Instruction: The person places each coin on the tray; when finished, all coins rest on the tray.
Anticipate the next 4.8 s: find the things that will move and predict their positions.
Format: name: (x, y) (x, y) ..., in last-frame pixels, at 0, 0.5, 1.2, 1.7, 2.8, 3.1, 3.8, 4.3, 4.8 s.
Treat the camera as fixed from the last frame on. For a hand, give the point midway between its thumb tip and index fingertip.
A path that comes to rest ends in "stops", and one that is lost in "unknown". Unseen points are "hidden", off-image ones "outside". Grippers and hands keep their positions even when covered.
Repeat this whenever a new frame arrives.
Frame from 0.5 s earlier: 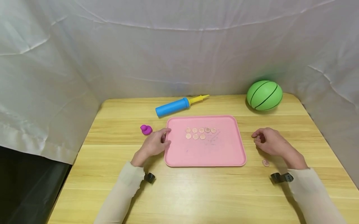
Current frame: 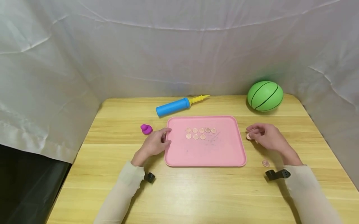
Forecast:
small tan coin: (249, 136) (231, 136) (211, 136) stops
right hand: (248, 133) (231, 132) (213, 133) (212, 130) (254, 149) (261, 160) (267, 164) (266, 164) (262, 158)

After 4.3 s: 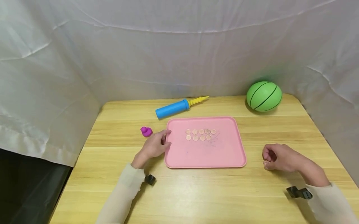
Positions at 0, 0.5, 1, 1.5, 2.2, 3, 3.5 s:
small tan coin: (266, 163) (262, 159) (253, 146) (253, 145) (234, 135) (216, 136) (215, 138)
right hand: (266, 164) (261, 159) (252, 145) (250, 147) (235, 131) (216, 135) (217, 132)

